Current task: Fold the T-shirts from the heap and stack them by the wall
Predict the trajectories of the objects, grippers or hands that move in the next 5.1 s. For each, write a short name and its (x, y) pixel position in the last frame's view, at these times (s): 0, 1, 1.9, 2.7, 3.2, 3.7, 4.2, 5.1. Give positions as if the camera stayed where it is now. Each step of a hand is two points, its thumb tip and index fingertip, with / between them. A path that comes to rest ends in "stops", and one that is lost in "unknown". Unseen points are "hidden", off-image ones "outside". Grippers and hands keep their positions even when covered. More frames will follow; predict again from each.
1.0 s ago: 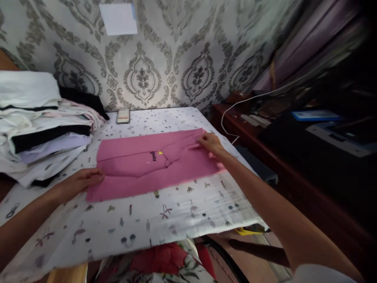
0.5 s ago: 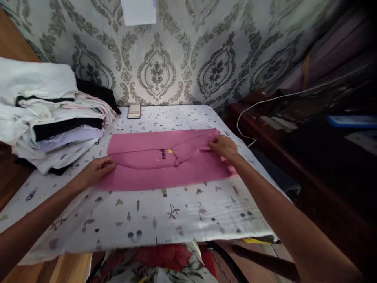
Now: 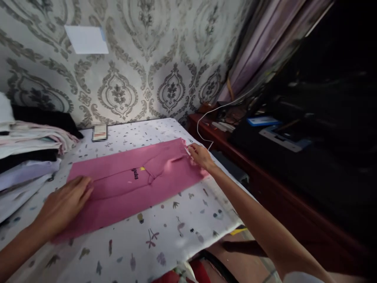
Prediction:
left hand: (93, 187)/(93, 188) (162, 147)/(160, 149) (162, 156)/(162, 153) (158, 148)/(156, 150) (157, 145)/(156, 147) (157, 149)/(155, 148) (149, 153)/(149, 150) (133, 172)/(130, 173)
right hand: (188, 148)/(186, 151) (209, 174)/(209, 176) (213, 176)/(210, 172) (215, 167)/(208, 162) (211, 172)/(207, 164) (179, 154)/(174, 156) (179, 151)/(177, 149) (193, 158)/(192, 155)

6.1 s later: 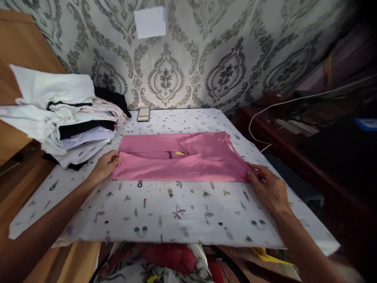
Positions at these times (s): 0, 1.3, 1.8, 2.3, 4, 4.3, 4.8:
pink T-shirt: (176, 157) (171, 159) (172, 159) (171, 159) (185, 155) (197, 156) (198, 157)
right hand: (246, 171)/(246, 164) (260, 174)/(254, 169) (254, 173)/(249, 165) (237, 157)/(228, 151) (152, 169)/(154, 166) (185, 174)/(189, 171) (187, 168)/(191, 171)

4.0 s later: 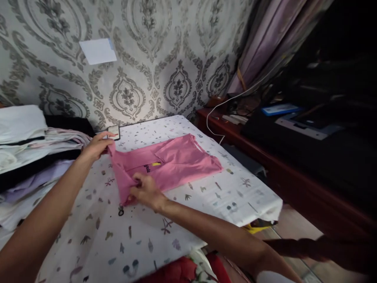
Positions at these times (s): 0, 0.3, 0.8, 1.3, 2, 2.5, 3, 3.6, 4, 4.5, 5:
pink T-shirt: (159, 167) (171, 164) (172, 164) (174, 163) (174, 162) (174, 161) (176, 163) (174, 164) (172, 162) (172, 163) (169, 167)
right hand: (130, 191)/(131, 188) (164, 184)/(167, 180) (164, 178)/(168, 180) (169, 179)/(173, 180) (147, 157)/(149, 151) (147, 157)/(149, 152) (150, 156)/(152, 149) (150, 157)/(152, 148) (133, 193)/(138, 181) (143, 191)/(139, 189) (145, 185)/(143, 185)

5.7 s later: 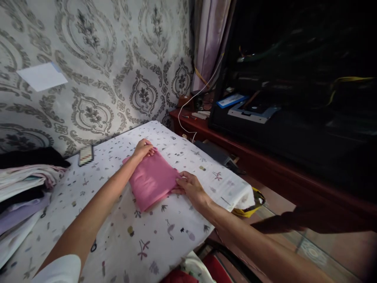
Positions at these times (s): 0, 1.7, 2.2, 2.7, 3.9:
pink T-shirt: (151, 180) (149, 174) (146, 121) (151, 125) (148, 126)
left hand: (155, 146)/(152, 144) (144, 188)/(141, 183) (133, 121)/(130, 119) (146, 134)/(144, 130) (140, 170)/(143, 163)
right hand: (171, 177)/(177, 178) (146, 154)/(148, 150) (163, 117)/(164, 116) (167, 123)/(170, 120) (133, 139)/(135, 135)

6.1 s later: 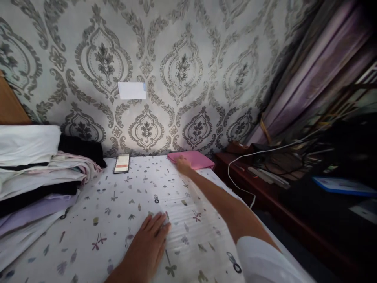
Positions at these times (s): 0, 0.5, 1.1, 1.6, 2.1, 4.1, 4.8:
bunch of white, black and lavender shirts: (32, 203) (32, 203) (32, 203) (32, 203) (9, 210) outside outside
left hand: (163, 239)/(173, 224) (165, 240)/(169, 224) (92, 191)/(97, 193) (58, 177)/(62, 176) (18, 221)/(32, 213) outside (38, 209)/(37, 211)
right hand: (179, 159)/(176, 158) (159, 175)/(157, 170) (134, 238)/(126, 225) (134, 237)/(127, 226) (133, 238)/(125, 227) outside outside

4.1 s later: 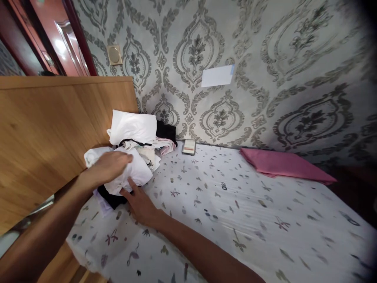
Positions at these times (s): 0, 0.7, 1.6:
white T-shirt: (133, 127) (133, 127) (152, 115)
bunch of white, black and lavender shirts: (118, 178) (124, 177) (124, 182)
left hand: (134, 162)/(137, 164) (149, 160)/(147, 162) (158, 71)/(157, 79)
right hand: (130, 203)/(119, 190) (154, 207)/(149, 210) (176, 171)/(191, 150)

